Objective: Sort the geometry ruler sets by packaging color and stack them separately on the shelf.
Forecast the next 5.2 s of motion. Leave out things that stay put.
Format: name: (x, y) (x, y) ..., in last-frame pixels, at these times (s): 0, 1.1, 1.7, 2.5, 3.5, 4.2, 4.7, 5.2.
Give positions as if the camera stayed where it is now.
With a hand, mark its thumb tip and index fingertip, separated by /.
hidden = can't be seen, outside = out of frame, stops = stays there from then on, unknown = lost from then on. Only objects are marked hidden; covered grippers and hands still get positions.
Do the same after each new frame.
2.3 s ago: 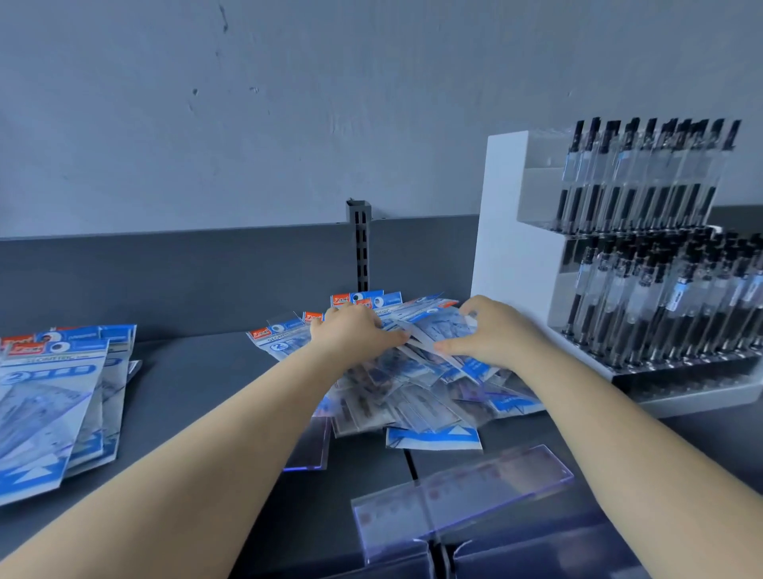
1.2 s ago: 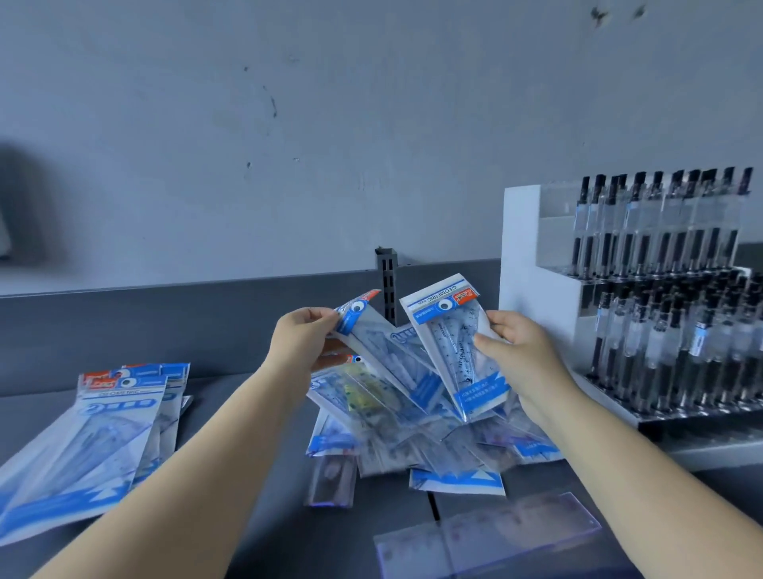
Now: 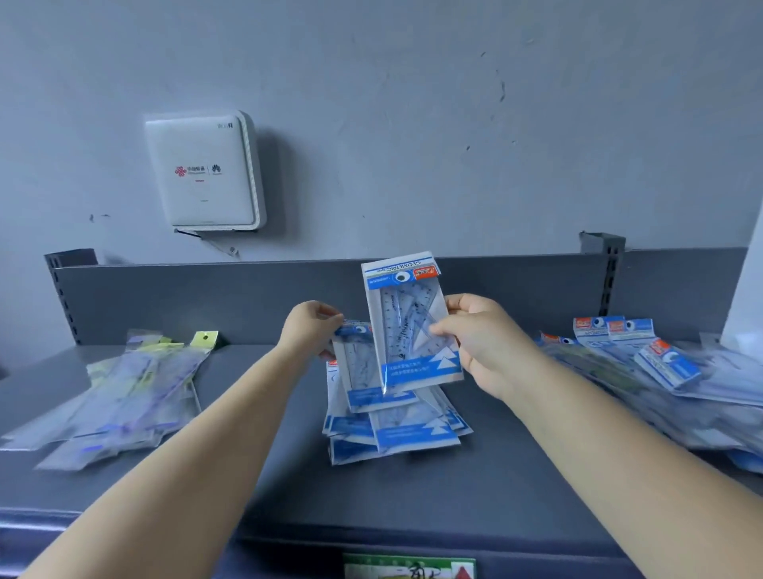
blue set-square pack: (411, 322) (384, 375) (384, 375) (384, 375) (384, 375) hidden hidden hidden
blue set-square pack: hidden (713, 376) (717, 364) (689, 339) (649, 325) (401, 379) stops
clear ruler in sleeve: hidden hidden hidden (605, 385) (582, 337) (307, 340) (108, 391) (108, 391)
left hand: (340, 312)/(338, 315) (643, 359)/(609, 349) (641, 330)/(649, 339) (595, 362)/(546, 369) (532, 297)/(524, 293) (301, 301)/(291, 297) (136, 335)/(126, 313) (308, 329)/(305, 317)
right hand: (428, 329)/(423, 314) (732, 358)/(704, 337) (740, 371)/(717, 333) (693, 330)/(689, 330) (662, 343)/(670, 336) (411, 330)/(422, 293) (255, 342)/(250, 323) (365, 334)/(365, 325)

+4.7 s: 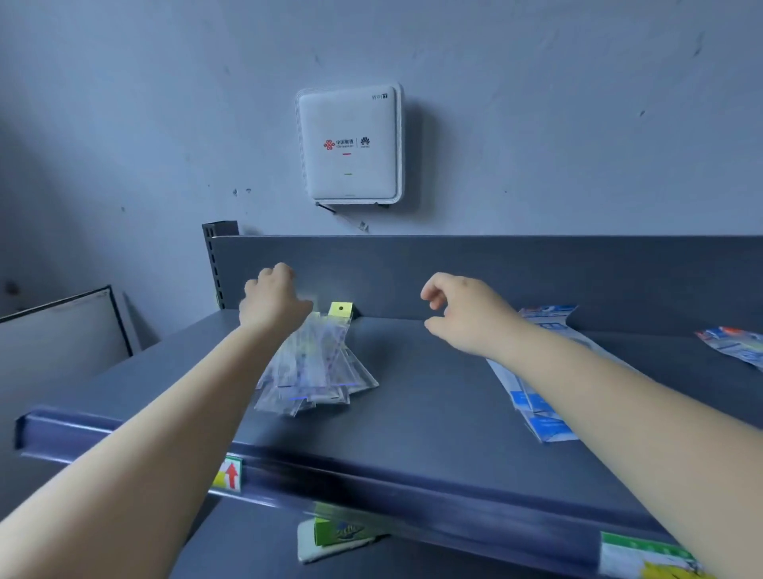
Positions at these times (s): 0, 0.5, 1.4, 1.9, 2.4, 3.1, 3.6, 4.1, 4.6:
blue set-square pack: hidden hidden outside outside outside (730, 307) (578, 367) stops
clear ruler in sleeve: hidden hidden hidden outside outside (688, 313) (482, 318) (305, 321) (292, 336)
left hand: (302, 300)/(289, 279) (480, 303)/(470, 291) outside outside/(758, 343) outside/(755, 316) (627, 290)/(622, 286) (463, 299)/(454, 295) (306, 310)/(288, 294) (399, 303)/(389, 287)
right hand: (431, 311)/(421, 293) (558, 310)/(551, 300) outside outside outside (729, 323)/(743, 316) (579, 323)/(582, 296) (431, 312)/(429, 303) (500, 312)/(490, 301)

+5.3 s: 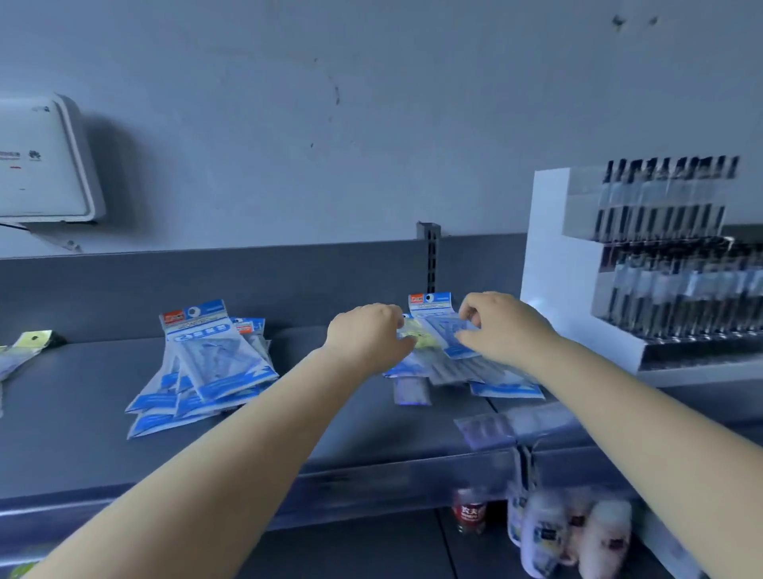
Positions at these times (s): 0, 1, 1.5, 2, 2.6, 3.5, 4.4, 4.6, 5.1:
blue set-square pack: (444, 325) (438, 307) (393, 273) (219, 296) (200, 344) stops
yellow-label ruler: hidden (533, 349) (524, 332) (309, 301) (14, 341) outside hidden hidden hidden
yellow-label ruler: hidden hidden hidden hidden hidden hidden hidden (442, 350) (398, 350)
pair of yellow-label rulers: hidden hidden hidden hidden hidden hidden (487, 351) (487, 351) (469, 347)
left hand: (408, 330)/(399, 320) (419, 332)/(421, 330) (384, 316)/(382, 306) (213, 339)/(204, 331) outside (101, 314)/(109, 301) (456, 343)/(418, 336) (448, 344)/(407, 344) (408, 353)/(388, 340)
right hand: (460, 327)/(459, 319) (497, 341)/(528, 338) (500, 318)/(512, 313) (311, 292)/(299, 286) (45, 327)/(38, 314) (152, 311)/(162, 300) (491, 343)/(508, 332) (459, 342)/(483, 333) (439, 352)/(465, 345)

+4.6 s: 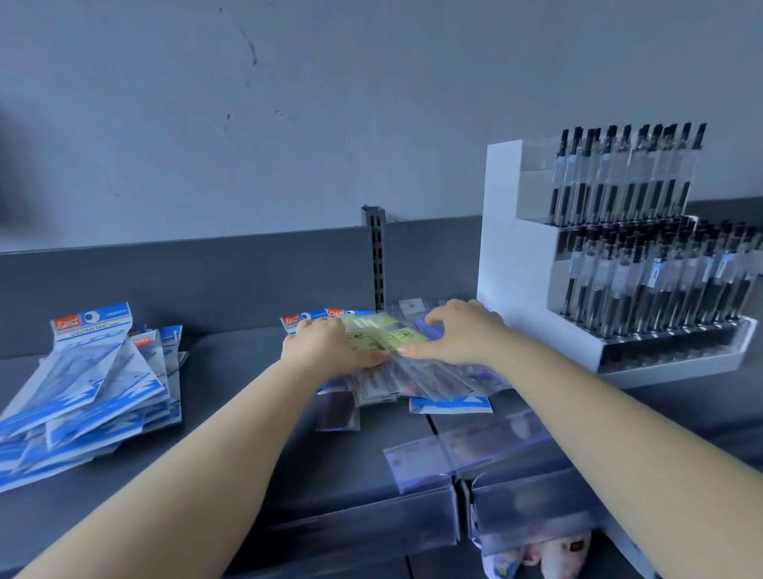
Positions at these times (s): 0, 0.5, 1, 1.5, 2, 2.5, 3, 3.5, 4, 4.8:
yellow-label ruler: (381, 355) (333, 357) (310, 307) (120, 298) outside outside hidden hidden hidden hidden
pair of yellow-label rulers: (423, 358) (410, 352) (404, 295) (232, 302) outside outside outside outside hidden hidden
wide purple-tinted ruler: (467, 449) (467, 449) (467, 449) (467, 449) (467, 449) (467, 449) (467, 449) (467, 449) (476, 446) (381, 348)
left hand: (388, 347)/(342, 350) (345, 359)/(322, 345) (308, 321)/(311, 313) (134, 324)/(123, 313) outside outside outside (171, 329)/(176, 305) (456, 454)/(436, 420) (329, 333)/(320, 325)
right hand: (398, 347)/(429, 332) (378, 358)/(409, 347) (382, 282)/(392, 283) (219, 271)/(221, 268) outside outside outside (198, 320)/(203, 305) (444, 347)/(436, 339) (424, 358)/(424, 362)

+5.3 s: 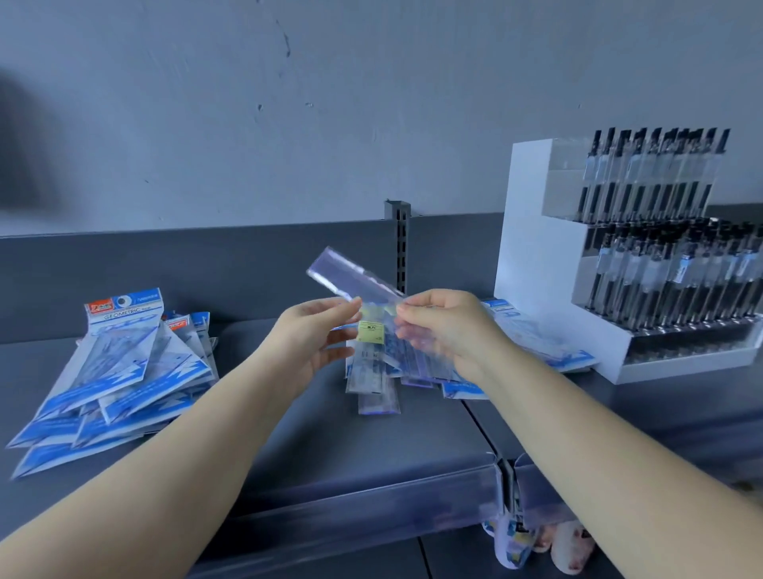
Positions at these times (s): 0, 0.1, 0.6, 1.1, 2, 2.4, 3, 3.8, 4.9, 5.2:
wide purple-tinted ruler: (379, 302) (370, 325) (356, 329) (310, 303) outside outside hidden hidden hidden hidden
yellow-label ruler: (435, 342) (434, 342) (433, 341) (397, 294) outside outside stops
blue set-square pack: (358, 331) (358, 331) (358, 331) (358, 331) (358, 331) (358, 331) (358, 331) (358, 331) (270, 272) (161, 288)
yellow-label ruler: (368, 350) (368, 350) (368, 350) (368, 350) (368, 350) (368, 350) (368, 350) (368, 350) (347, 274) (266, 285)
left hand: (360, 304)/(356, 308) (353, 309)/(351, 307) (344, 299)/(348, 297) (297, 268)/(302, 266) outside outside (18, 315)/(29, 283) (326, 320)/(316, 326) (224, 225)/(220, 227) (124, 240)/(116, 240)
right hand: (393, 310)/(398, 312) (378, 321)/(385, 330) (413, 344)/(433, 336) (392, 283)/(386, 285) outside outside (56, 315)/(76, 296) (410, 325)/(418, 311) (354, 267)/(348, 269) (271, 274)/(261, 274)

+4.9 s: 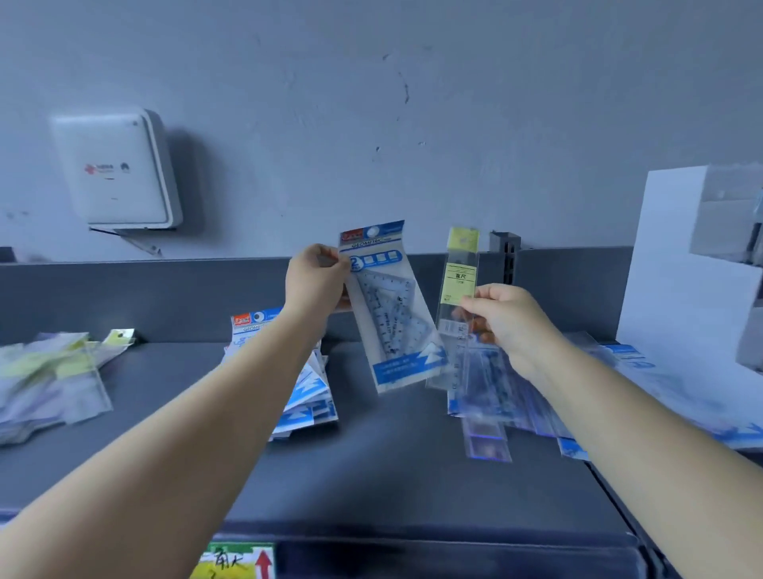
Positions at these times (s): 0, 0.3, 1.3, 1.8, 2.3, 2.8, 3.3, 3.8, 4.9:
blue set-square pack: (391, 306) (305, 312) (245, 365) stops
yellow-label ruler: (454, 308) (380, 314) (21, 342) hidden hidden hidden hidden hidden hidden
purple ruler in sleeve: hidden hidden hidden hidden hidden (475, 383) (478, 396) (482, 333) (464, 310)
purple-tinted ruler in sleeve: (485, 437) (485, 437) (485, 437) (485, 437) (485, 437) (485, 437) (485, 437) (485, 437) (402, 331)
left hand: (345, 256)/(342, 259) (266, 268)/(262, 268) outside/(5, 317) (110, 315)/(116, 301) (349, 350)/(350, 331) (444, 381)/(434, 365) (433, 371)/(428, 366) (462, 386)/(437, 384) (391, 321)/(394, 338)
right hand: (461, 302)/(456, 303) (383, 304)/(376, 304) (15, 318)/(18, 320) (116, 317)/(132, 303) (362, 340)/(372, 326) (439, 403)/(496, 402) (475, 390)/(502, 388) (507, 359)/(514, 375) (466, 334)/(461, 331)

